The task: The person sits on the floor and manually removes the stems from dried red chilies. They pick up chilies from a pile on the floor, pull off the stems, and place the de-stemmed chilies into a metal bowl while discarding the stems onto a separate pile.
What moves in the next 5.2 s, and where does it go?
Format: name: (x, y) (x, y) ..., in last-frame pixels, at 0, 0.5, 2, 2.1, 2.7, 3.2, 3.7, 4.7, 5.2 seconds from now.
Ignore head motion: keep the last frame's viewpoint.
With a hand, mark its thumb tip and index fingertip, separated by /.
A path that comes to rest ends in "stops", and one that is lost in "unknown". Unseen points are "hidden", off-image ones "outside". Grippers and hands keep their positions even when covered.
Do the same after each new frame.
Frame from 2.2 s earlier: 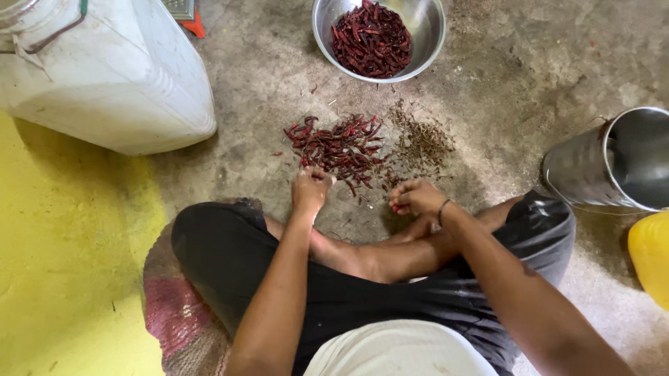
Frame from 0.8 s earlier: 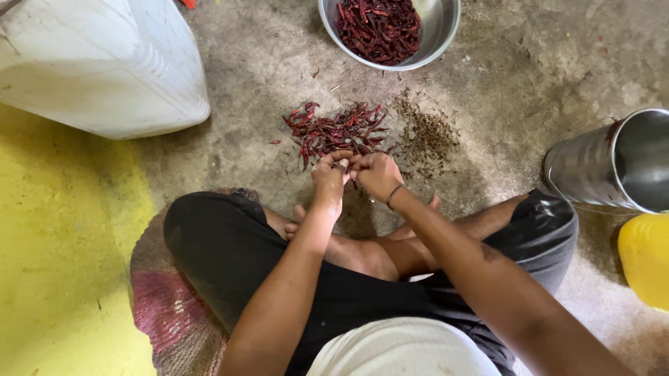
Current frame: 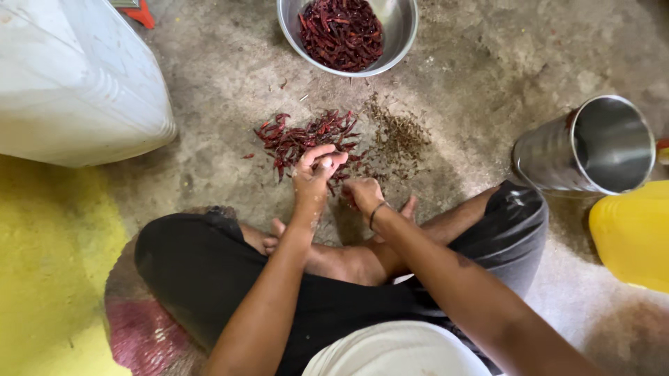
handful of dried red chilies: (322, 167) (321, 174) hidden hidden (348, 182) (347, 191) (346, 192) stops
left hand: (329, 159)/(333, 149) (319, 163)/(323, 160) (360, 192)/(356, 188) (365, 188)/(358, 184) (336, 173)/(347, 166) (350, 186)/(355, 175) (339, 179)/(356, 175) (342, 181)/(350, 180) (330, 169)/(354, 175)
right hand: (345, 183)/(346, 192) (382, 190)/(375, 187) (404, 159)/(403, 155) (403, 162)/(402, 157) (367, 178)/(362, 173) (371, 182)/(366, 170) (365, 184)/(361, 176) (376, 194)/(371, 190) (353, 197)/(344, 186)

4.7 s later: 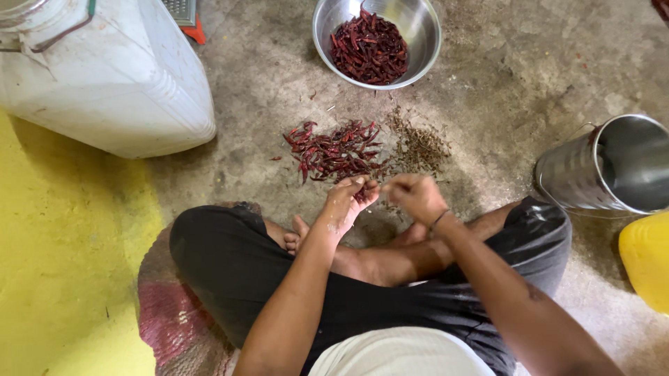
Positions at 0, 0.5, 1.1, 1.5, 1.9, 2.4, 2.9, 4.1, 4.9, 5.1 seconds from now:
handful of dried red chilies: (362, 192) (360, 193) (367, 195) (366, 192) (368, 192) (340, 175) (329, 170) (329, 180) (339, 185) (344, 186)
left hand: (358, 180)/(365, 180) (347, 168)/(369, 174) (370, 184)/(375, 182) (374, 186)/(376, 182) (377, 186)/(378, 181) (342, 165)/(343, 157) (325, 160)/(331, 158) (327, 167)/(332, 167) (345, 171)/(347, 172) (352, 175)/(354, 177)
right hand: (389, 191)/(385, 188) (369, 193)/(360, 182) (379, 183)/(377, 182) (387, 179)/(381, 180) (387, 183)/(384, 185) (436, 153)/(433, 150) (349, 216)/(341, 219) (398, 164)/(392, 159) (372, 167)/(369, 165) (361, 178)/(358, 173)

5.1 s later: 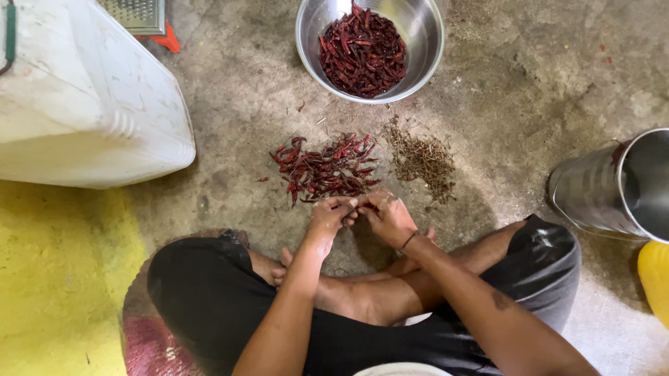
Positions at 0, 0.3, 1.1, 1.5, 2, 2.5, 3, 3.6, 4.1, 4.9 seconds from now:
handful of dried red chilies: (345, 214) (348, 214) (350, 203) (361, 205) (340, 198) (274, 180) (288, 175) (324, 173) (380, 214) (367, 217)
left hand: (354, 203)/(356, 204) (353, 201)/(358, 206) (349, 190)/(351, 195) (369, 201)/(371, 206) (338, 183)/(344, 185) (268, 164)/(278, 165) (282, 160)/(291, 162) (321, 152)/(327, 155) (383, 196)/(386, 195) (367, 204)/(374, 202)
right hand: (364, 209)/(361, 203) (365, 206)/(366, 194) (359, 192)/(357, 187) (382, 203)/(379, 204) (400, 180)/(392, 180) (324, 170)/(318, 150) (337, 169)/(339, 160) (385, 195)/(383, 198) (384, 209)/(378, 205) (375, 213)/(374, 205)

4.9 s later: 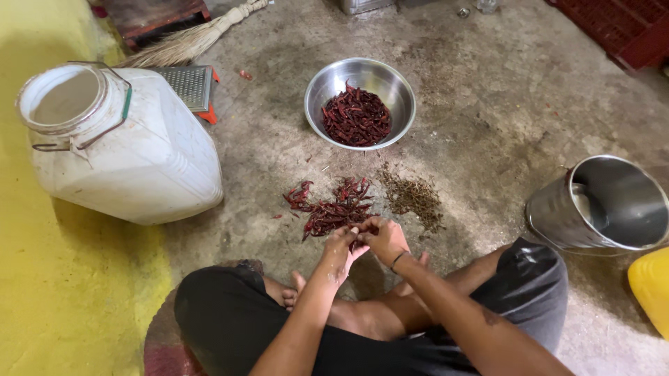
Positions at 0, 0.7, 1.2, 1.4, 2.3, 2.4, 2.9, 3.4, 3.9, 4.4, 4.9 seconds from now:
handful of dried red chilies: (356, 240) (341, 229) (343, 217) (341, 218) (342, 215) (341, 219) (353, 213) (370, 226) (384, 244) (381, 130) (352, 235)
bright red chili piece: hidden hidden hidden hidden hidden (370, 126) (377, 189) hidden hidden hidden hidden
left hand: (356, 229)/(361, 227) (344, 215)/(347, 217) (343, 205)/(349, 207) (341, 206)/(347, 209) (343, 204)/(347, 206) (342, 207)/(346, 206) (360, 198)/(364, 198) (381, 211)/(380, 215) (400, 233)/(395, 236) (393, 117)/(393, 122) (353, 227)/(360, 217)
right hand: (362, 235)/(362, 229) (356, 119)/(361, 116) (349, 117)/(352, 117) (348, 118)/(353, 116) (371, 106)/(371, 106) (374, 116)/(373, 118) (376, 178)/(374, 175) (391, 204)/(391, 190) (437, 196)/(438, 186) (440, 220)/(441, 214) (394, 224)/(393, 219)

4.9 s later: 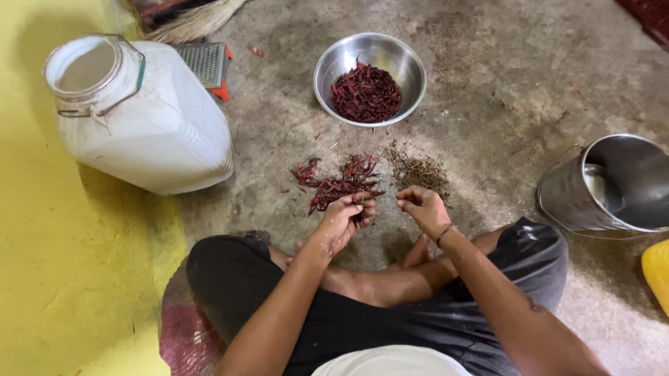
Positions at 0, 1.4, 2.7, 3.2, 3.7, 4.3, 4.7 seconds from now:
handful of dried red chilies: (359, 213) (367, 197) (358, 216) (354, 216) (352, 226) (357, 218) (359, 217)
bright red chili piece: hidden (388, 213) hidden hidden hidden (376, 198) (377, 202)
left hand: (359, 205)/(366, 196) (374, 203)/(378, 190) (366, 209)/(369, 209) (357, 207)/(361, 207) (360, 218)/(361, 215) (360, 217)/(364, 196) (366, 217)/(370, 201)
right hand: (400, 203)/(400, 198) (396, 192)/(394, 199) (377, 207)/(377, 212) (389, 201)/(385, 190) (378, 202)/(374, 204) (365, 208)/(365, 193) (363, 213)/(368, 211)

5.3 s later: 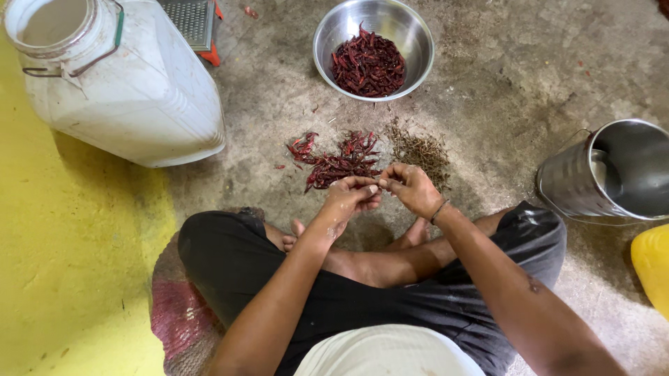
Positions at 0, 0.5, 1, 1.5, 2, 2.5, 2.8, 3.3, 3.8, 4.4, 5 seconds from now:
handful of dried red chilies: (365, 195) (362, 195) (369, 195) (354, 195) (359, 190) (355, 187) (363, 189) (348, 192) (359, 73) hidden hidden
bright red chili piece: (386, 190) (387, 196) hidden hidden hidden hidden hidden hidden (416, 179) (398, 192) (384, 191)
small bunch of dried red chilies: hidden hidden hidden hidden hidden (321, 176) (321, 176) (321, 176) (321, 171) (322, 165) (339, 168)
left hand: (372, 186)/(375, 184) (369, 186)/(372, 184) (377, 188)/(378, 185) (358, 190)/(369, 187) (357, 177)/(364, 173) (347, 172)/(356, 172) (356, 175)/(363, 175) (345, 183)/(350, 178) (343, 86)/(339, 92) (329, 184)/(317, 161) (351, 170)/(352, 165)
right hand: (382, 182)/(383, 184) (388, 182)/(383, 188) (385, 182)/(383, 181) (420, 166)/(420, 158) (436, 153)/(438, 142) (379, 189)/(380, 180) (369, 188)/(369, 181) (378, 189)/(375, 183) (406, 180)/(407, 171) (389, 194)/(389, 189) (384, 186)/(380, 182)

